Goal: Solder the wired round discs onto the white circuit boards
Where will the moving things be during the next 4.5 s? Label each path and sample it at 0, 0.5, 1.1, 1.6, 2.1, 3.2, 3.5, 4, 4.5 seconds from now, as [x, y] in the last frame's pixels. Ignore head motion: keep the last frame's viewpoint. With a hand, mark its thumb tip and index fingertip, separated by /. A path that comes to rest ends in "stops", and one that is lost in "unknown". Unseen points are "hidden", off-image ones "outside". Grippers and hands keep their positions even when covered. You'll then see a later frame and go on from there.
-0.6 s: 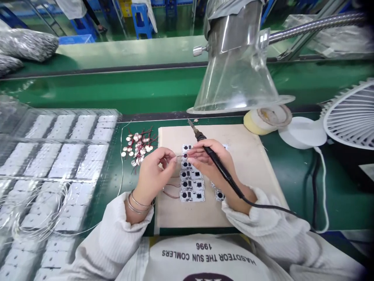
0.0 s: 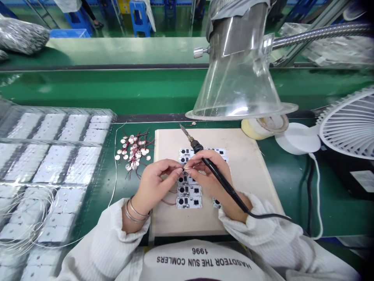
black soldering iron: [214, 169] [222, 170] [223, 168] [223, 170] [224, 171] [251, 178] [260, 181] [240, 185] [231, 186]
round disc with red and black wires: [182, 168] [184, 169] [184, 168] [181, 168] [182, 168] [164, 168] [171, 170] stops
left hand: [181, 171]/[183, 171] [181, 171]/[183, 173] [183, 171]/[180, 177] [178, 170]/[178, 175] [180, 171]/[181, 175] [170, 166]/[170, 170] [175, 171]/[175, 177] stops
right hand: [188, 169]/[193, 162] [188, 171]/[203, 155] [191, 169]/[203, 151] [190, 169]/[200, 153] [191, 167]/[199, 157] unknown

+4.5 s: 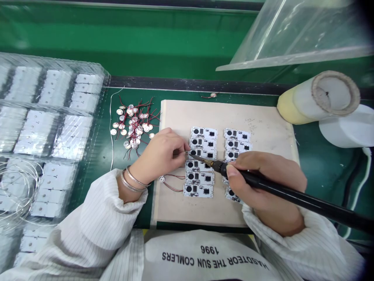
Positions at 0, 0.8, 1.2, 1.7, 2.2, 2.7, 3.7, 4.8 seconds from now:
black soldering iron: [278, 190] [273, 190] [272, 195] [278, 193] [277, 192] [276, 192] [294, 192] [279, 168]
left hand: [181, 153]/[182, 159] [181, 152]/[181, 159] [181, 152]/[181, 158] [183, 152]/[181, 159] [183, 153]/[181, 158] [183, 153]/[181, 159] [181, 152]/[183, 151] [205, 153]/[193, 143]
right hand: [225, 166]/[236, 175] [222, 166]/[234, 175] [221, 169]/[231, 178] [230, 166]/[240, 177] [224, 166]/[233, 176] [222, 165]/[232, 175] [240, 165]/[252, 172] [243, 149]/[240, 140]

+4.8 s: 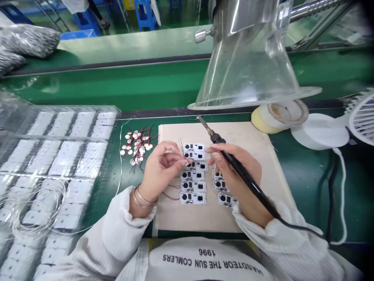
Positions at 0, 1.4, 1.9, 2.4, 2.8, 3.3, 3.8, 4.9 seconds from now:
black soldering iron: [238, 168] [227, 169] [226, 169] [258, 160] [247, 170] [242, 170] [240, 170] [243, 172]
round disc with red and black wires: [186, 160] [193, 165] [193, 167] [175, 157] stops
left hand: [189, 162]/[179, 155] [195, 166]/[193, 170] [194, 167]/[192, 169] [178, 157]/[179, 161] stops
right hand: [214, 157]/[211, 150] [199, 164]/[205, 153] [201, 165]/[206, 153] [217, 148]/[220, 146] [210, 162]/[215, 162] [206, 163]/[209, 162] stops

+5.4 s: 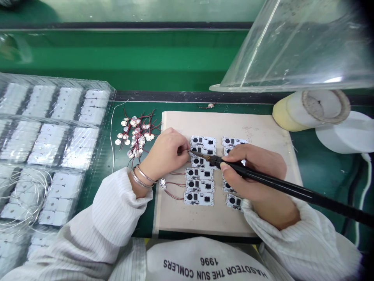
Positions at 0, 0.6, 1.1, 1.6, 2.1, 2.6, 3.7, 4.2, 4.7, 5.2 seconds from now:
black soldering iron: [278, 183] [277, 184] [310, 194] [302, 195] [313, 205] [268, 173] [285, 172] [274, 172] [336, 162] [290, 159]
round disc with red and black wires: [182, 150] [182, 149] [179, 150] [163, 168] stops
round disc with red and black wires: hidden hidden hidden hidden [148, 136] [210, 153] [216, 159] [214, 158] [181, 138] [182, 139]
left hand: [183, 151]/[185, 155] [183, 152]/[185, 156] [187, 153]/[185, 155] [127, 142]/[132, 142] [148, 140]/[146, 143] [213, 155]/[204, 151] [219, 165]/[213, 162] [218, 164]/[213, 164] [189, 140]/[187, 143] [184, 141]/[186, 145]
right hand: [222, 165]/[229, 165] [225, 165]/[230, 165] [243, 164]/[252, 165] [248, 170]/[255, 170] [252, 170]/[258, 172] [222, 157]/[229, 151] [228, 156]/[251, 145] [222, 161]/[238, 150] [259, 137]/[254, 129] [240, 147]/[244, 144]

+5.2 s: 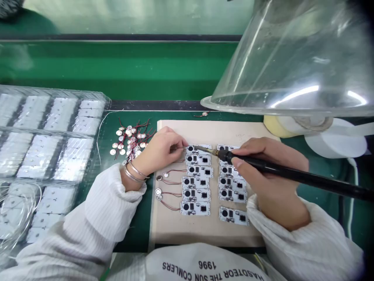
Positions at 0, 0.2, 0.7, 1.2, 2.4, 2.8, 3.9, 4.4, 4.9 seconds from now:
black soldering iron: [279, 171] [273, 167] [264, 163] [271, 147] [265, 165] [266, 167] [267, 168] stops
right hand: [232, 157]/[236, 155] [223, 159]/[223, 156] [223, 157]/[222, 156] [239, 143]/[245, 142] [220, 155]/[222, 156] [221, 156]/[226, 157] [219, 156]/[222, 156] [217, 156]/[222, 156] [220, 156]/[225, 157]

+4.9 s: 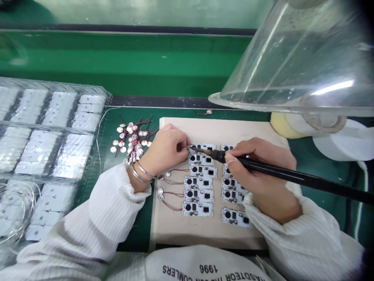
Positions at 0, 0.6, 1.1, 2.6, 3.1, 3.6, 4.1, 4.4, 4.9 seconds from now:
black soldering iron: [280, 173] outside outside [342, 215] [327, 204] [336, 198] [331, 203] [355, 205] outside
round disc with red and black wires: [182, 146] [179, 145] [169, 144] stops
round disc with red and black wires: hidden hidden [136, 149] [258, 185] [254, 184] [259, 186] [253, 186] [229, 176] [213, 147]
left hand: [183, 149]/[184, 153] [187, 150]/[185, 151] [131, 151]/[130, 154] [263, 188]/[250, 185] [252, 186]/[242, 183] [257, 192]/[244, 187] [253, 186]/[245, 188] [236, 175]/[232, 179] [219, 148]/[220, 153]
right hand: [226, 157]/[232, 158] [303, 187]/[322, 196] [331, 203]/[357, 215] [273, 189]/[287, 178] [267, 190]/[291, 177] [270, 181]/[298, 174] [265, 184]/[288, 176] [289, 178]/[290, 166] [302, 145]/[313, 139]

